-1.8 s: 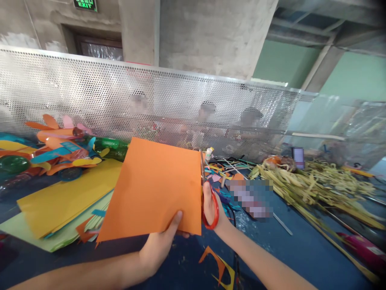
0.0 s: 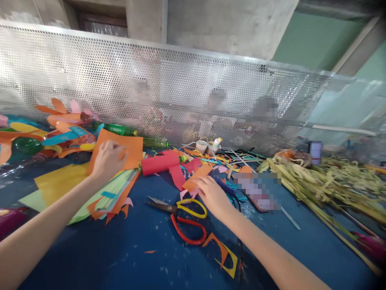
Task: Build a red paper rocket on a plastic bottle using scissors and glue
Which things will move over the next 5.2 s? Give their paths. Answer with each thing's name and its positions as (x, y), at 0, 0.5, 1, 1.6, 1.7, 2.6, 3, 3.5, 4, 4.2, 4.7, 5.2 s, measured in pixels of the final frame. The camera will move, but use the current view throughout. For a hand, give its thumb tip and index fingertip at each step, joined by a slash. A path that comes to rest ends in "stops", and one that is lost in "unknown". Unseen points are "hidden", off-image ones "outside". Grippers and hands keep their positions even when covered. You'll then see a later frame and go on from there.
scissors with red and yellow handles: (181, 215) (184, 217) (207, 240) (219, 203) (220, 202) (210, 193) stops
orange paper strip: (198, 177) (199, 176) (222, 162) (229, 159) (228, 159) (178, 218) (179, 228) stops
left hand: (128, 152)/(128, 149) (191, 253)/(197, 214) (204, 282)/(218, 254) (210, 218)/(226, 212) (209, 215)/(222, 205) (171, 198)/(180, 193) (182, 222)/(186, 213) (184, 223)/(186, 216) stops
right hand: (198, 188)/(191, 185) (199, 185)/(198, 187) (234, 162)/(233, 161) (237, 161)/(238, 162) (236, 161)/(237, 160) (183, 256)/(185, 240) (201, 186)/(198, 185) (205, 183)/(202, 182) (207, 184)/(204, 181) (206, 184)/(204, 182) (204, 184)/(205, 183) (223, 170)/(221, 167)

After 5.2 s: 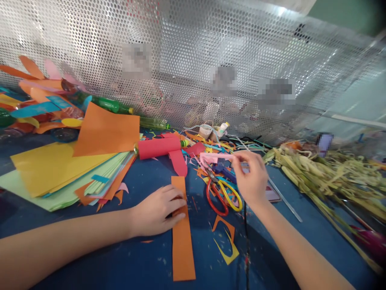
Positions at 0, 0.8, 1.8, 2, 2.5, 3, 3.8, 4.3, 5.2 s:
pink pen: (222, 157) (199, 195) (199, 203) (196, 200) (197, 202) (197, 202) (197, 203) (199, 196) (196, 196)
left hand: (184, 215)/(188, 210) (182, 199)/(185, 198) (183, 204)/(186, 203) (182, 202)/(184, 203) (182, 204)/(178, 208) (184, 205)/(183, 206) (183, 207)/(183, 209) (184, 198)/(181, 189) (185, 239)/(187, 221)
right hand: (235, 159)/(234, 155) (192, 190)/(195, 194) (185, 200)/(195, 200) (189, 195)/(194, 200) (189, 197)/(194, 201) (189, 198)/(195, 201) (189, 199)/(195, 202) (197, 188)/(200, 195) (192, 188)/(199, 196)

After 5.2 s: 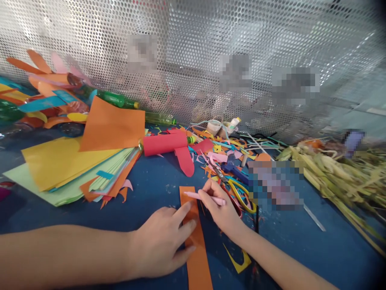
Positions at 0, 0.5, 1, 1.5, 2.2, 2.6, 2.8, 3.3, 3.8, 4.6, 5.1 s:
pink pen: (205, 198) (204, 199) (203, 199) (207, 200) (213, 203) (216, 201) (208, 195) (204, 201) (203, 201) (205, 200) (211, 201)
right hand: (200, 189)/(209, 199) (197, 192)/(206, 199) (196, 191)/(205, 200) (200, 193)/(207, 201) (206, 194)/(215, 203) (209, 192)/(216, 201) (205, 189)/(208, 196) (199, 193)/(206, 200) (197, 194)/(205, 201) (198, 192)/(204, 200) (202, 192)/(210, 201)

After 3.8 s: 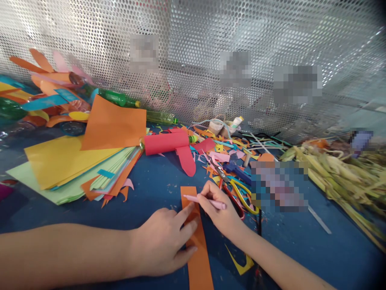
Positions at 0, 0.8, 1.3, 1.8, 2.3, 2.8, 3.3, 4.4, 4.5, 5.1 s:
pink pen: (205, 201) (207, 200) (213, 201) (216, 205) (219, 192) (212, 203) (201, 205) (214, 203) stops
left hand: (193, 247)/(197, 222) (193, 248)/(197, 223) (193, 247)/(197, 222) (193, 247)/(198, 220) (197, 254)/(197, 223) (199, 268)/(200, 222) (201, 283)/(192, 229) (201, 278)/(192, 228) stops
right hand: (198, 194)/(206, 201) (199, 192)/(206, 201) (203, 193)/(212, 202) (207, 196)/(217, 204) (215, 185)/(215, 185) (204, 195)/(205, 200) (190, 199)/(198, 204) (204, 192)/(213, 202) stops

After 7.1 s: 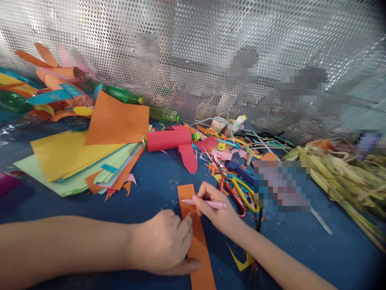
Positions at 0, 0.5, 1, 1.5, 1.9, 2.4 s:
orange paper strip: (197, 238) (197, 238) (197, 238) (197, 238) (196, 241) (226, 242)
pink pen: (204, 204) (214, 200) (218, 199) (217, 199) (220, 192) (227, 185)
left hand: (201, 266)/(190, 234) (201, 264)/(190, 231) (201, 266)/(190, 232) (200, 266)/(190, 234) (190, 243)/(210, 228) (201, 217)/(203, 220)
right hand: (195, 196)/(202, 204) (204, 189)/(212, 200) (209, 188)/(218, 201) (209, 191)/(218, 201) (216, 180)/(220, 194) (229, 174)/(224, 182)

